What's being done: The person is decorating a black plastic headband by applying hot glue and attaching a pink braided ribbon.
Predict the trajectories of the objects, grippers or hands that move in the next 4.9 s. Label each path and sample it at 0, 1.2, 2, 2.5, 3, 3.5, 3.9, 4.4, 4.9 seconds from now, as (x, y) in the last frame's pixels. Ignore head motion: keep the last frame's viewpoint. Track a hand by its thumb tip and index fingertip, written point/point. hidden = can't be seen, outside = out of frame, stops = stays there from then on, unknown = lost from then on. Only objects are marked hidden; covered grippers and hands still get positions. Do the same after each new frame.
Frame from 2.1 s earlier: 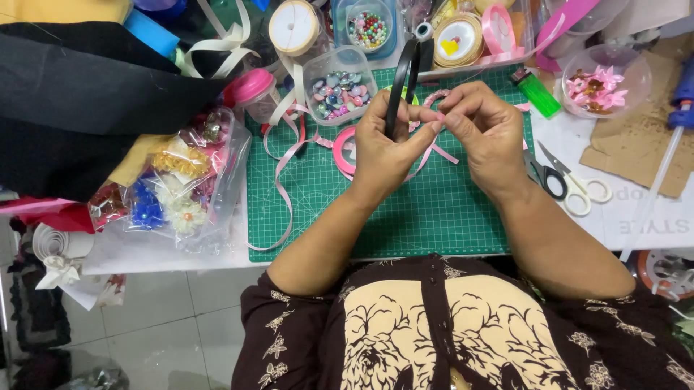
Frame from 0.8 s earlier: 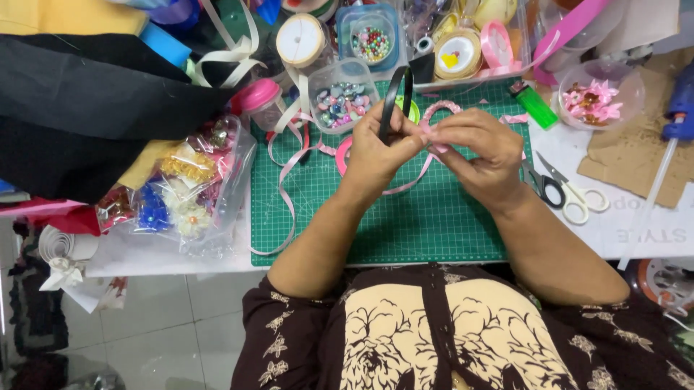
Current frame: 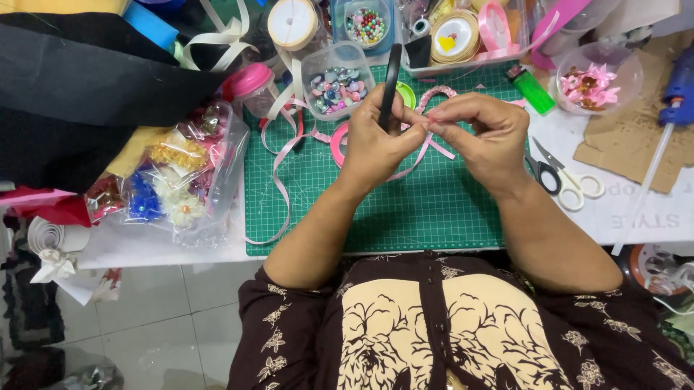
short pink ribbon piece: (427, 122) (438, 118) (439, 117) (431, 111) (437, 111) (443, 117) (442, 121) (441, 116) (439, 111)
right hand: (429, 123)/(435, 118) (437, 121)/(449, 95) (442, 110)/(458, 92) (435, 114)/(446, 104) (452, 102)/(446, 100) (452, 101)/(447, 103) (448, 103)/(449, 104) (451, 98)/(449, 103) (450, 97)/(449, 101)

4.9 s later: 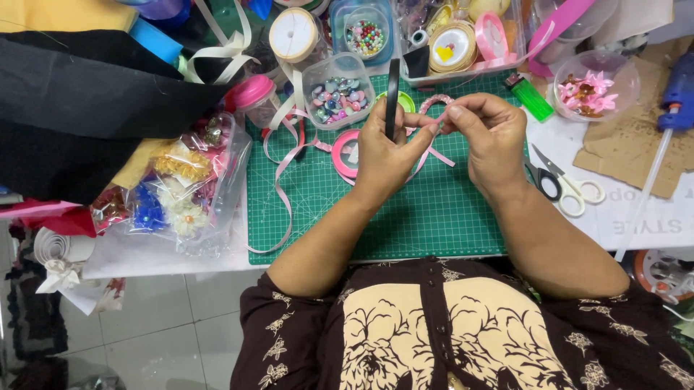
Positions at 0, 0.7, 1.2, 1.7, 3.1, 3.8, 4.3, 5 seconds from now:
black plastic headband: (393, 96) (385, 94) (370, 91) (371, 93) (396, 98) stops
short pink ribbon piece: (439, 120) (429, 120) (418, 120) (418, 121) (433, 134) (433, 134) (437, 132) (438, 131)
blue hot glue gun: (678, 97) (678, 97) (678, 97) hidden (496, 176) (496, 175) (505, 169) (508, 168)
left hand: (433, 127)/(406, 125) (423, 121)/(389, 124) (412, 122)/(385, 117) (409, 122)/(379, 120) (429, 134)/(401, 137) stops

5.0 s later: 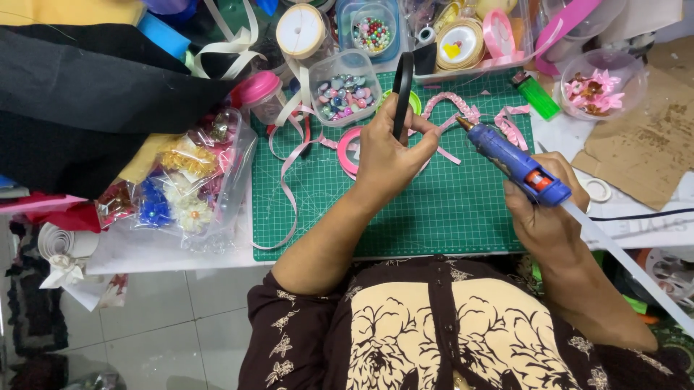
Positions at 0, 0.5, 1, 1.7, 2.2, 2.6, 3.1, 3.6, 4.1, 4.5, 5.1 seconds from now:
black plastic headband: (403, 93) (399, 92) (385, 89) (351, 79) (348, 78) (349, 80) (360, 83) (356, 52) (360, 58) (362, 64) (370, 69)
short pink ribbon piece: (445, 126) (444, 123) (429, 115) (407, 87) (406, 88) (411, 90) (418, 94) (425, 115) (407, 133) (404, 140) (405, 146)
blue hot glue gun: (516, 163) (657, 110) (681, 114) (664, 117) stops
left hand: (435, 131)/(405, 133) (431, 128)/(406, 125) (424, 118)/(396, 112) (403, 95)/(370, 103) (402, 96)/(368, 104) (408, 98)/(373, 106) (396, 99)/(378, 106) (357, 84)/(380, 85) (363, 89)/(375, 98) (368, 93)/(385, 76) (379, 98)/(390, 76)
right hand: (510, 180)/(523, 169) (624, 145)/(655, 122) (604, 120)/(609, 107) (426, 88)/(422, 76) (422, 83)/(428, 73) (417, 94)/(416, 86) (421, 89)/(420, 91) (422, 114)/(424, 113) (409, 131)/(408, 132) (405, 134)/(404, 137) (408, 137)/(404, 138)

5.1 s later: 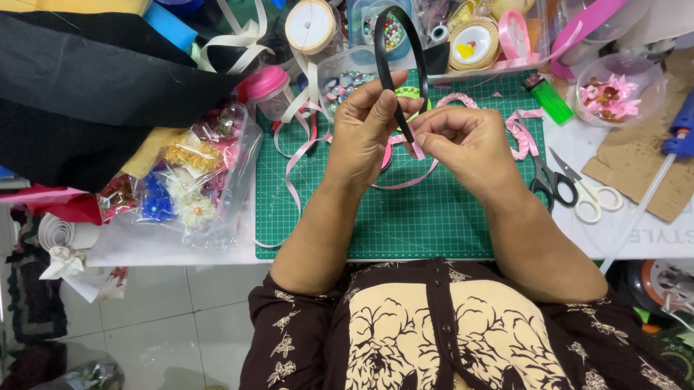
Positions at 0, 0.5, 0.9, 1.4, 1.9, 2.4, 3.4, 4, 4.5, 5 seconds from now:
short pink ribbon piece: (416, 147) (416, 151) (417, 153) (418, 154) (417, 156) (417, 156) (420, 153) (427, 145) stops
left hand: (392, 98)/(403, 75) (394, 96)/(405, 74) (396, 97)/(407, 75) (397, 96)/(404, 74) (398, 96)/(405, 74) (400, 96)/(408, 75) (405, 98)/(410, 77) (419, 108)/(415, 72) (410, 103)/(403, 62) (407, 100)/(401, 64)
right hand: (419, 138)/(415, 139) (419, 139)/(415, 141) (419, 139)/(416, 143) (420, 142)/(414, 142) (418, 144)/(414, 142) (414, 144)/(413, 133) (414, 139)/(412, 125) (424, 125)/(418, 121) (444, 118)/(442, 111) (440, 127)/(439, 117)

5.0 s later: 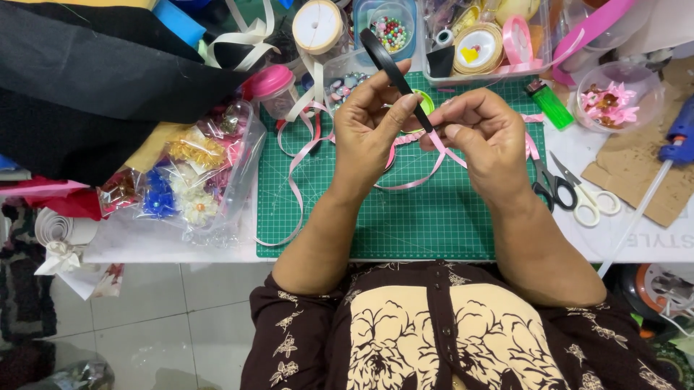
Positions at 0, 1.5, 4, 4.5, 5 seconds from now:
black plastic headband: (393, 74) (428, 74) (383, 72) (378, 63) (381, 60)
short pink ribbon piece: (436, 141) (441, 141) (445, 125) (442, 118) (442, 111)
blue hot glue gun: (681, 132) (681, 132) (681, 132) (691, 135) outside
left hand: (415, 100)/(410, 65) (443, 124)/(444, 88) (422, 102)/(424, 85) (421, 102)/(424, 84) (432, 105)/(433, 89)
right hand: (446, 128)/(446, 119) (439, 140)/(441, 134) (693, 162)/(690, 160) unknown

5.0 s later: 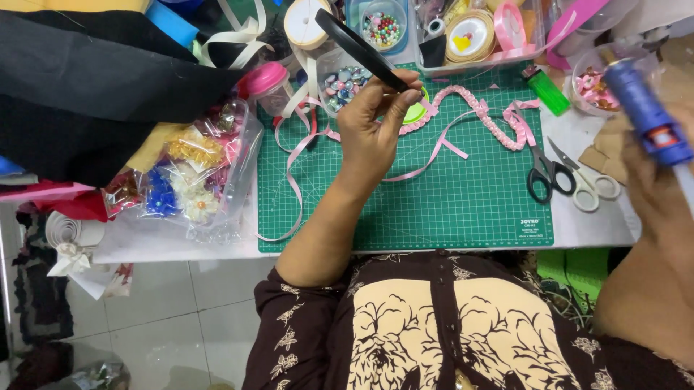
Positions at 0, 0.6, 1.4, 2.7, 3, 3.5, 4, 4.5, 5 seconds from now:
blue hot glue gun: (646, 112) (492, 144) stops
left hand: (415, 94)/(415, 78) (427, 100)/(427, 84) (427, 101)/(427, 86) (427, 102)/(427, 84) (428, 103)/(428, 87) (425, 100)/(424, 83) (423, 100)/(424, 84) (429, 103)/(429, 88) (420, 97)/(420, 79)
right hand: (605, 133)/(620, 125) (491, 161)/(503, 142) (489, 158)/(502, 140) (492, 160)/(509, 146) (492, 159)/(509, 146) (492, 160)/(510, 153) stops

